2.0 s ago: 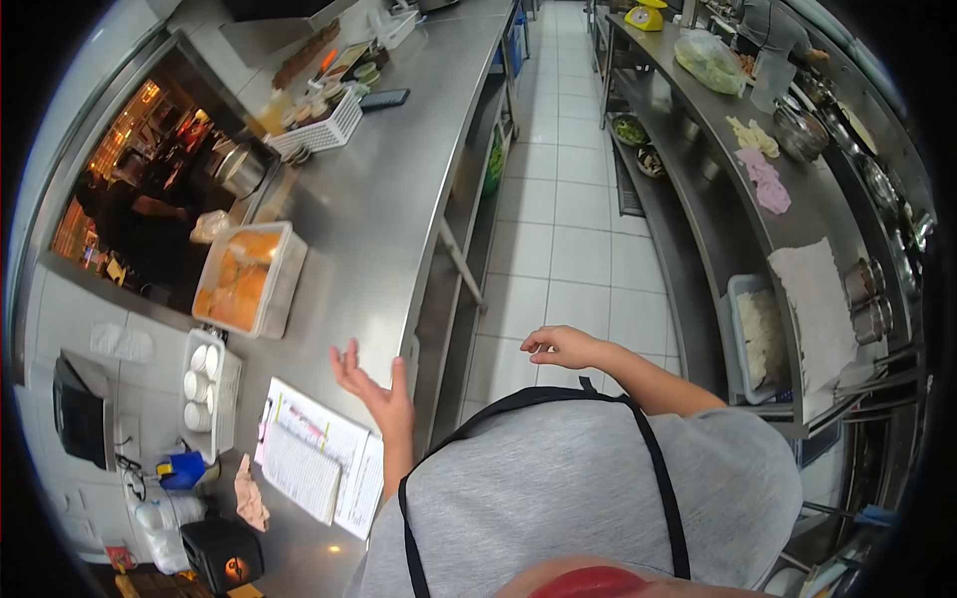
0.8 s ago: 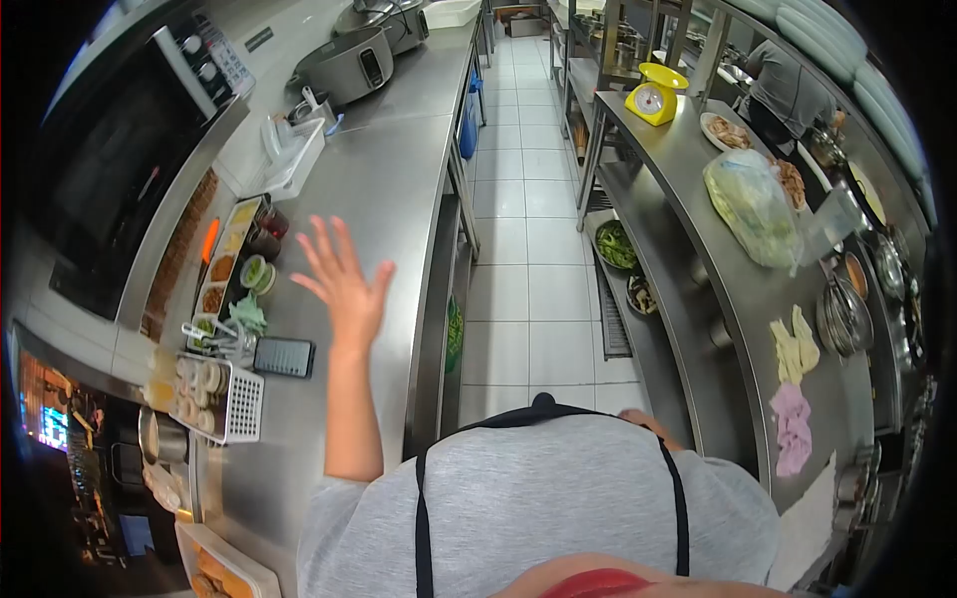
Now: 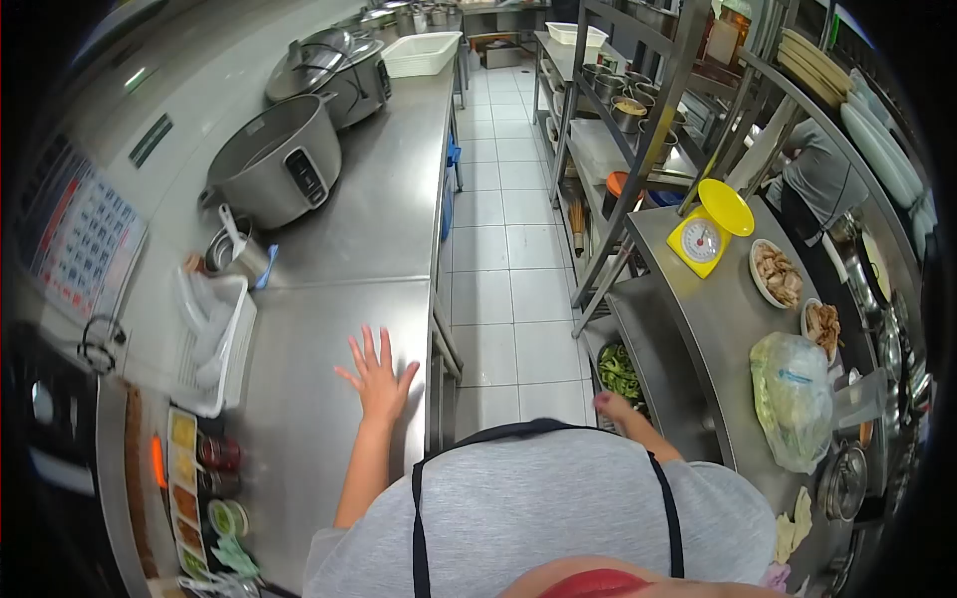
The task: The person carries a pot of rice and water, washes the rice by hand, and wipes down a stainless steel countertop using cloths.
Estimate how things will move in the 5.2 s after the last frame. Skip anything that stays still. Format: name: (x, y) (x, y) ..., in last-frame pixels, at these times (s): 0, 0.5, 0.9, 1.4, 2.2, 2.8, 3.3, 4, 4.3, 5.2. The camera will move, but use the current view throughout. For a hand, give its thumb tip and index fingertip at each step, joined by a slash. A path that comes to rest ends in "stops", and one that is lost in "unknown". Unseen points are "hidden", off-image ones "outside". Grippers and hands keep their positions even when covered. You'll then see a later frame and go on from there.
left hand: (416, 365)/(381, 331) (421, 229)/(394, 214) (426, 175)/(403, 165) (493, 85)/(490, 74) (503, 46)/(504, 36) (512, 47)/(513, 47) (477, 64)/(471, 64) (497, 41)/(492, 42) (505, 38)/(500, 39) (576, 22)/(575, 23)
right hand: (591, 404)/(591, 401) (578, 307)/(578, 309) (528, 177)/(530, 181) (553, 172)/(556, 177) (492, 33)/(489, 41) (520, 29)/(519, 33) (512, 21)/(512, 24) (540, 12)/(540, 14) (552, 43)/(555, 46) (605, 44)/(607, 46)

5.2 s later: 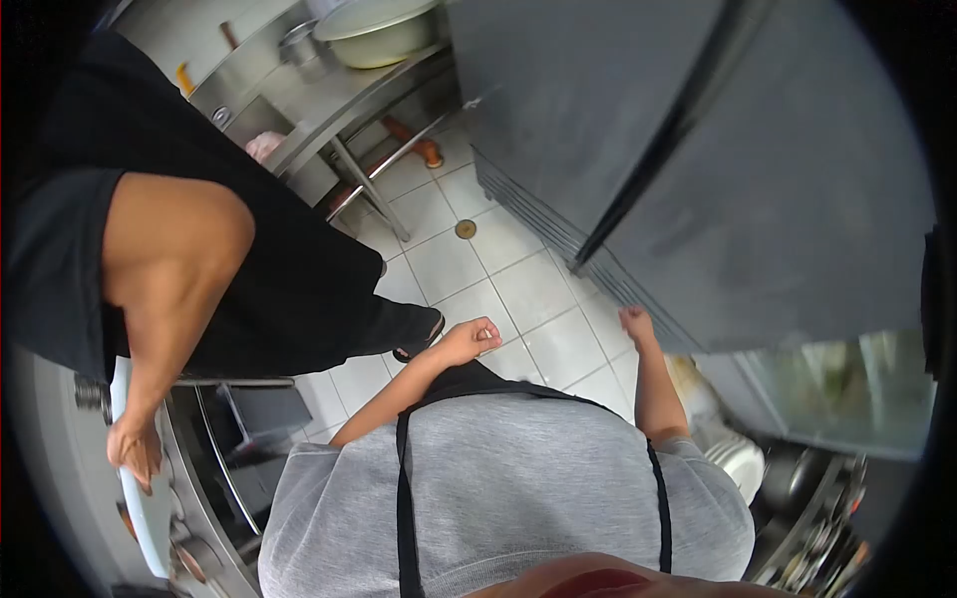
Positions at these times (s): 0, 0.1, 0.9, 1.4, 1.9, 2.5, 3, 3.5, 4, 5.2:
large metal rice cooker pot: (378, 27) (378, 27) (378, 27) (381, 25) (382, 35) (339, 52) (310, 113) (307, 119) stops
left hand: (500, 342)/(493, 339) (490, 319)/(484, 317) (379, 132)/(381, 136) (347, 120)/(350, 124) (309, 55)/(315, 58) (280, 67)/(289, 67) (231, 109)/(241, 108) (225, 112)/(233, 113) stops
right hand: (617, 312)/(622, 314) (591, 244)/(591, 246) (413, 38)/(414, 34) outside (433, 7)/outside (382, 3)/(387, 2) (304, 22)/(301, 22) (305, 47)/(308, 48) (300, 29)/(289, 27) (295, 30)/(289, 26)

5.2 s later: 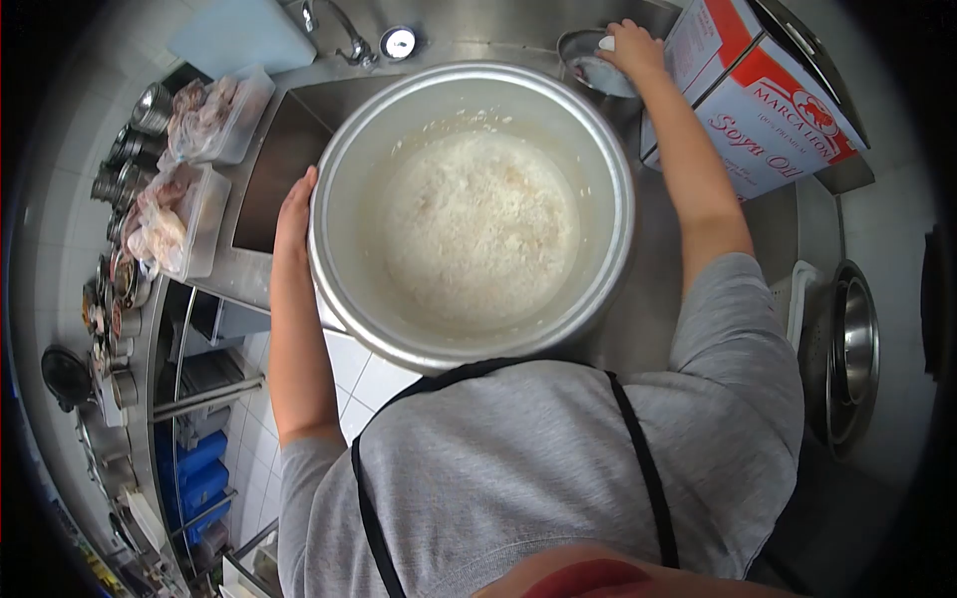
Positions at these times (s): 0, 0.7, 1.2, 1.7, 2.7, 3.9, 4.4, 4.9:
large metal rice cooker pot: (471, 217) (458, 230) (246, 429) (231, 533) (178, 540) (185, 588) stops
small round white cap: (606, 43) (517, 221) (272, 429) (225, 531) (174, 527) (184, 582) (177, 583) (175, 581)
left hand: (313, 172)/(332, 178) (328, 268)/(337, 269) (173, 482)/(176, 470) (217, 578)/(214, 570) (196, 576)/(197, 575) outside stops
right hand: (609, 53)/(610, 32) (587, 134)/(591, 113) (310, 275)/(307, 230) (199, 457)/(196, 441) (152, 497)/(147, 491) (167, 562)/(166, 560) (165, 569)/(167, 569) (161, 568)/(162, 568)

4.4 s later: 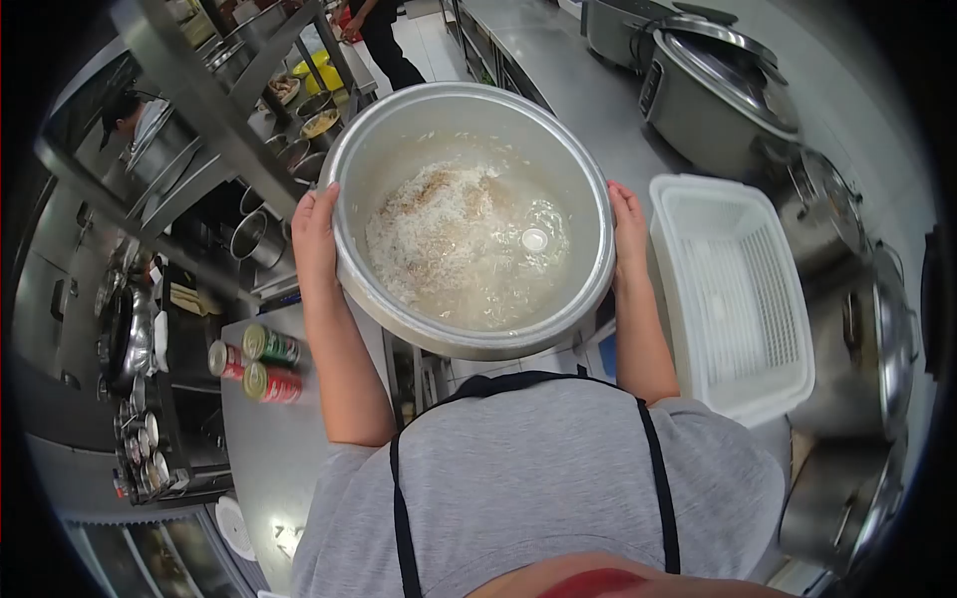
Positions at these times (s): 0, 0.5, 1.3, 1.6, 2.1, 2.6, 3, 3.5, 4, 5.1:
large metal rice cooker pot: (468, 220) (494, 92) (472, 18) (450, 2) outside outside outside outside outside outside
small round white cap: (535, 239) (538, 96) (497, 13) outside outside outside outside outside outside outside
left hand: (332, 182)/(340, 190) (418, 67)/(419, 76) (418, 22)/(424, 29) outside/(411, 1) outside outside outside outside outside outside
right hand: (616, 189)/(608, 184) (600, 79)/(598, 80) outside outside outside outside outside outside outside outside

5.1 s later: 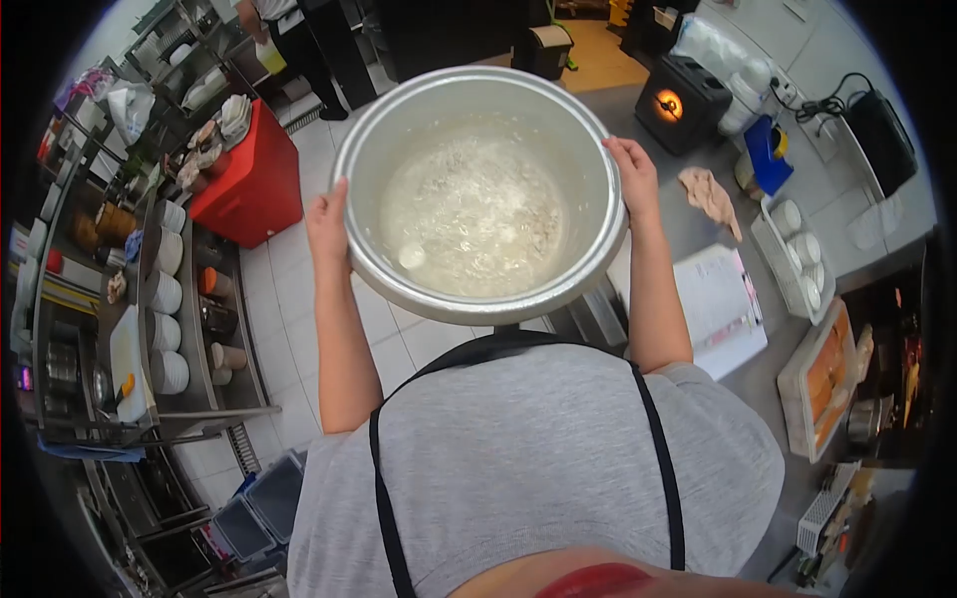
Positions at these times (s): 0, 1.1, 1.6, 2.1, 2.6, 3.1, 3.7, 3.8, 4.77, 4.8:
large metal rice cooker pot: (480, 194) (557, 97) (548, 92) (549, 91) (555, 92) (556, 92) (552, 87) (553, 89) stops
small round white cap: (411, 257) hidden (497, 112) (536, 77) (507, 84) (556, 87) (607, 95) (606, 93) (598, 79) (586, 74)
left hand: (344, 184)/(349, 200) (479, 88)/(474, 92) (481, 89)/(476, 88) (485, 93)/(473, 93) (488, 91)/(479, 88) stops
right hand: (610, 140)/(604, 143) (599, 192)/(604, 185) (501, 101)/(507, 109) (531, 76)/(533, 87) (509, 79)/(510, 90) (607, 185)/(618, 183) (604, 112)/(604, 111) (629, 148)/(629, 149) (584, 76)/(587, 86) (576, 73)/(579, 84)

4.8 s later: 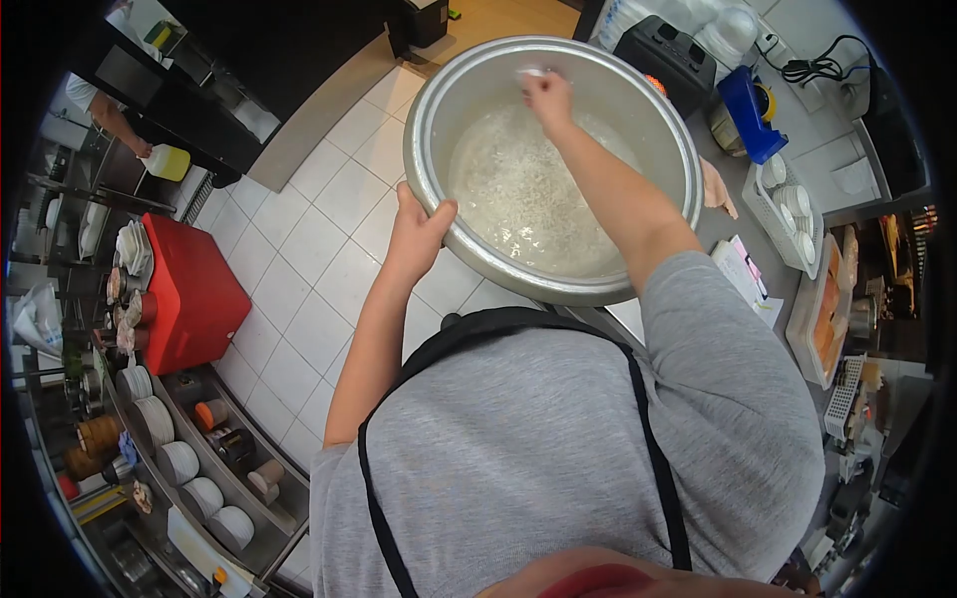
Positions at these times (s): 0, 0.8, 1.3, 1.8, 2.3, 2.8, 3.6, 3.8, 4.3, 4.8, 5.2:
large metal rice cooker pot: (553, 170) (552, 172) (562, 177) (560, 177) (560, 180) (559, 178) (562, 182) (565, 184) (567, 185) stops
left hand: (453, 201)/(429, 188) (456, 202)/(432, 195) (486, 223)/(462, 214) (485, 224)/(458, 214) (486, 223)/(459, 211) (486, 226)/(458, 216) (487, 224)/(460, 214) stops
right hand: (521, 76)/(528, 88) (484, 147)/(480, 137) (507, 220)/(496, 204) (503, 147)/(499, 136) (499, 210)/(489, 198) (490, 193)/(484, 177) (506, 199)/(500, 177) (510, 162)/(509, 142) (514, 180)/(509, 161) (500, 167)/(495, 153) (519, 79)/(537, 82)

